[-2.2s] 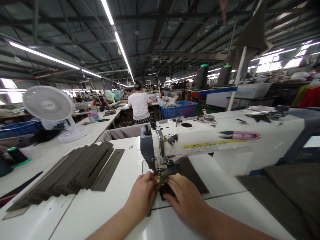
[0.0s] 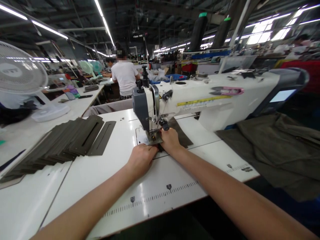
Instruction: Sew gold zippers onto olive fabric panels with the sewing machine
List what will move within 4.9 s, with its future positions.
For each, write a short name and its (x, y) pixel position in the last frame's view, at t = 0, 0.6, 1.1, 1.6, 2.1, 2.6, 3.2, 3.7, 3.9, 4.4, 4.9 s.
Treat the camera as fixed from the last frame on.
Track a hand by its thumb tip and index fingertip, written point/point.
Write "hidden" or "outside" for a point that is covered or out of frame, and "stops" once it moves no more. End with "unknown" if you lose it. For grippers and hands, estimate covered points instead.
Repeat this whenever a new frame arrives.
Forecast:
olive fabric panel with gold zipper: (171, 135) (170, 134) (170, 134) (170, 135) (172, 135) (169, 132) (166, 130) (167, 130) (167, 130) (168, 130) (177, 139)
left hand: (152, 153)/(156, 154) (150, 153)/(154, 155) (153, 154)/(156, 156) (150, 156)/(157, 152) (153, 153)/(157, 153) (151, 144)/(155, 146) (149, 141)/(151, 144) stops

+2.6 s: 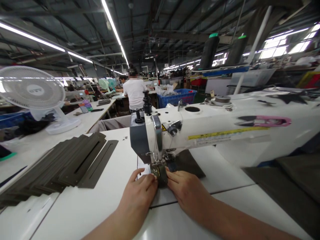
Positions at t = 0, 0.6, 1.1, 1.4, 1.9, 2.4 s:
olive fabric panel with gold zipper: (179, 167) (175, 162) (176, 163) (177, 163) (177, 163) (190, 181)
left hand: (155, 185)/(160, 186) (152, 176)/(155, 180) (152, 176)/(155, 179) (153, 176)/(154, 180) (150, 177)/(154, 179) (153, 181)/(155, 181)
right hand: (169, 183)/(161, 185) (167, 177)/(160, 180) (166, 176)/(158, 178) (167, 176)/(158, 176) (168, 175)/(161, 169) (170, 224)/(171, 186)

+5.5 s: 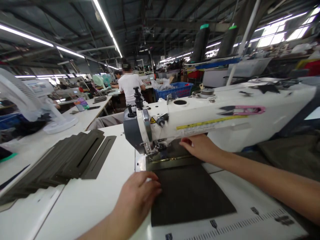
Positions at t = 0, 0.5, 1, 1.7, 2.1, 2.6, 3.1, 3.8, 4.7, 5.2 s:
olive fabric panel with gold zipper: (185, 181) (178, 174) (180, 175) (179, 178) (180, 176) (179, 175) (180, 173) (165, 210) (171, 212) (181, 189)
left hand: (158, 186)/(162, 185) (147, 170)/(152, 169) (148, 169)/(152, 168) (151, 169)/(153, 169) (151, 169)/(153, 167) (150, 165)/(153, 166) (148, 165)/(152, 165) (157, 192)/(163, 189) (160, 181)/(164, 179) (152, 165)/(154, 166)
right hand: (180, 147)/(182, 147) (171, 173)/(167, 162) (157, 177)/(155, 172) (161, 171)/(155, 161) (160, 170)/(155, 162) (160, 169)/(155, 160) (160, 166)/(154, 162) (174, 194)/(189, 210) (175, 172)/(175, 185) (148, 224)/(150, 191)

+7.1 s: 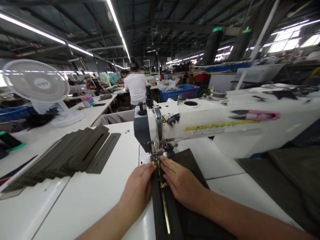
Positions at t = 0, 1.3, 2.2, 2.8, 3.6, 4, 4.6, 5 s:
olive fabric panel with gold zipper: (180, 193) (182, 190) (183, 183) (177, 169) (173, 168) (173, 166) (178, 166) (176, 161)
left hand: (149, 178)/(157, 169) (153, 186)/(162, 183) (151, 190)/(161, 184) (152, 174)/(160, 171) (149, 174)/(159, 169) (149, 175)/(159, 169) (152, 180)/(162, 175) (152, 173)/(159, 170)
right hand: (165, 176)/(158, 166) (167, 180)/(168, 181) (170, 210)/(159, 203) (163, 189)/(155, 184) (162, 158)/(163, 160) (162, 156)/(163, 158) (167, 192)/(157, 179) (166, 180)/(155, 170)

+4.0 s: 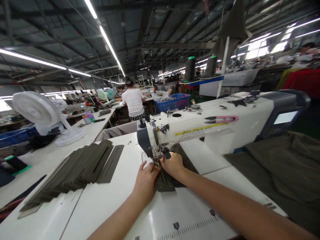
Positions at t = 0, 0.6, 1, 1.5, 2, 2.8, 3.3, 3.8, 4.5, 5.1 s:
olive fabric panel with gold zipper: (174, 168) (177, 166) (176, 162) (175, 163) (173, 158) (172, 158) (172, 157) (172, 156) (187, 175) (175, 175)
left hand: (154, 177)/(162, 171) (157, 181)/(165, 176) (156, 175)/(162, 172) (157, 181)/(160, 180) (156, 173)/(159, 173) (156, 170)/(159, 172) (156, 170)/(158, 172) (155, 170)/(157, 173) (174, 187)/(177, 185) (157, 176)/(159, 189)
right hand: (163, 160)/(165, 162) (170, 188)/(161, 180) (168, 180)/(159, 172) (169, 179)/(161, 177) (166, 172)/(159, 168) (163, 167)/(159, 169) (163, 167)/(159, 170) (163, 169)/(159, 168) (181, 210)/(182, 218) unknown

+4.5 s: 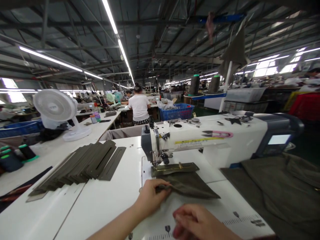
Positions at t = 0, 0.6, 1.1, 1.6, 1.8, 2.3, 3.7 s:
olive fabric panel with gold zipper: (182, 181) (171, 178) (180, 182) (181, 184) (180, 182) stops
left hand: (169, 190)/(172, 189) (155, 177)/(155, 189) (188, 208)/(198, 202) (160, 184)/(163, 182) (153, 176)/(156, 174) (154, 173)/(157, 176) (153, 172)/(156, 175)

